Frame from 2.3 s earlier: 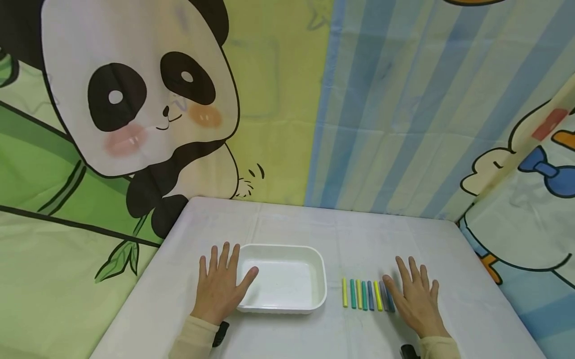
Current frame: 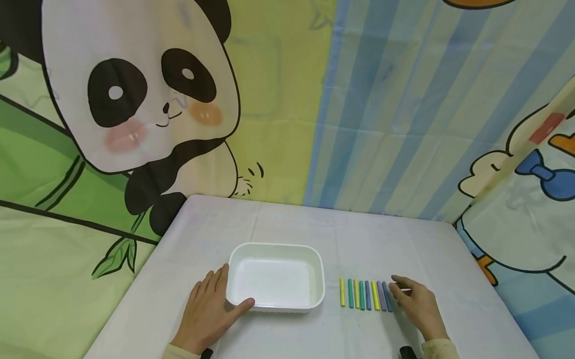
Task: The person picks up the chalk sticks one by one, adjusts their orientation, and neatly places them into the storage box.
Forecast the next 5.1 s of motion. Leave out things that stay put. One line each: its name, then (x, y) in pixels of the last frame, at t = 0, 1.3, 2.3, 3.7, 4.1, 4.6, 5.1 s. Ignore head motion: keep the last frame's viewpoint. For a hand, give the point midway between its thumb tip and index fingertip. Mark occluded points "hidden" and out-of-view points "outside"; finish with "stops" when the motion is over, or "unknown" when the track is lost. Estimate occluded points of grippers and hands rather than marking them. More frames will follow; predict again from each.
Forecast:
blue chalk stick: (387, 296) (386, 296) (364, 276) (264, 269) (258, 268) (254, 275) (253, 276)
right hand: (390, 283) (384, 291) (364, 271) (262, 264) (256, 264) (251, 271) (250, 271)

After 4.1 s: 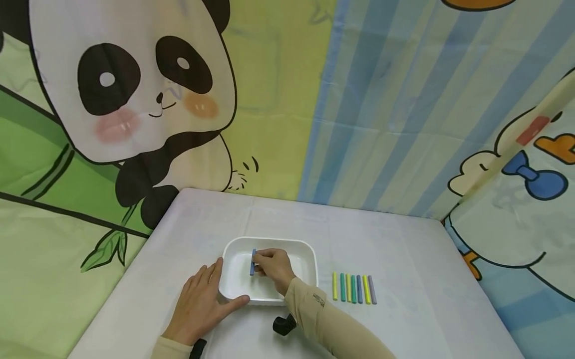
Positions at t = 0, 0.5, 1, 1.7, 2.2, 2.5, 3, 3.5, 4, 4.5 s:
blue chalk stick: (252, 262) (249, 269) stops
right hand: (250, 258) (245, 266) (244, 266) (244, 268) (245, 268) (248, 269) (265, 266) (303, 259) (355, 261) (372, 274)

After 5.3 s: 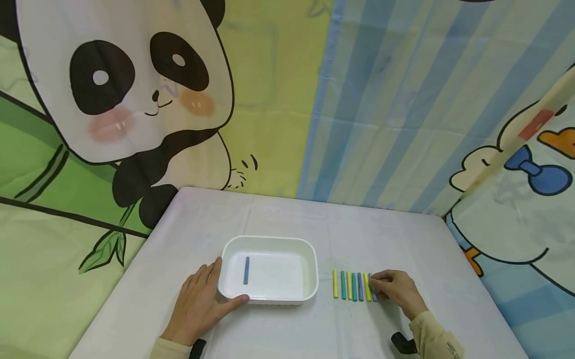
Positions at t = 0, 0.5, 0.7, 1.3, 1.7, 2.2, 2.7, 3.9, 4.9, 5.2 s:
purple chalk stick: (373, 287) (374, 287) (374, 287) (373, 285) (368, 280) (350, 275) (330, 268) (275, 265) (254, 267) (254, 268)
right hand: (370, 282) (372, 284) (373, 285) (372, 283) (367, 277) (348, 271) (328, 264) (272, 262) (252, 265) (251, 266)

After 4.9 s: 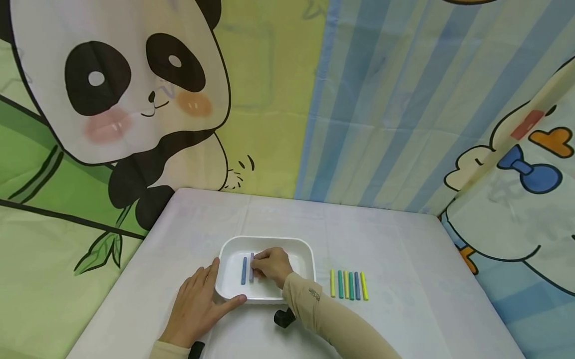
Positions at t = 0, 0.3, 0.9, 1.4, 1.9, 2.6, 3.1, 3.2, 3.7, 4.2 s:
right hand: (249, 265) (248, 266) (248, 266) (249, 268) (251, 271) (270, 265) (299, 253) (304, 253) (329, 257) (357, 264)

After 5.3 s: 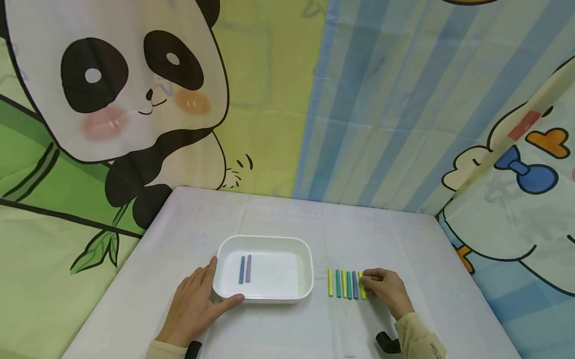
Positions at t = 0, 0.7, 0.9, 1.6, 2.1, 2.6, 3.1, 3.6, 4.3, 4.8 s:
yellow chalk stick: (362, 285) (363, 284) (363, 284) (355, 278) (331, 275) (304, 267) (286, 265) (268, 266) (256, 263) (253, 265)
right hand: (361, 279) (360, 281) (361, 280) (354, 273) (329, 268) (302, 260) (283, 259) (265, 260) (253, 259) (250, 262)

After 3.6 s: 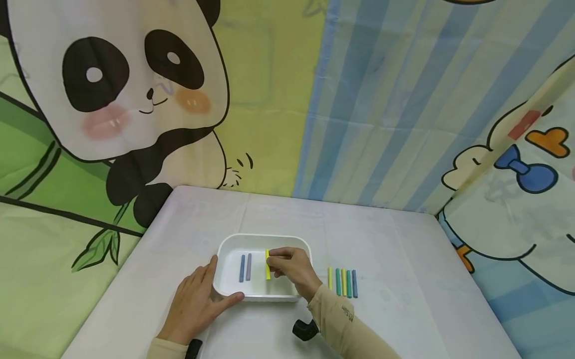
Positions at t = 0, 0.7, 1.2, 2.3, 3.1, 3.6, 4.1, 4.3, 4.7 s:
yellow chalk stick: (268, 264) (255, 262) stops
right hand: (265, 259) (253, 258) (250, 260) (250, 262) (259, 264) (271, 260) (293, 260) (300, 260) (321, 265)

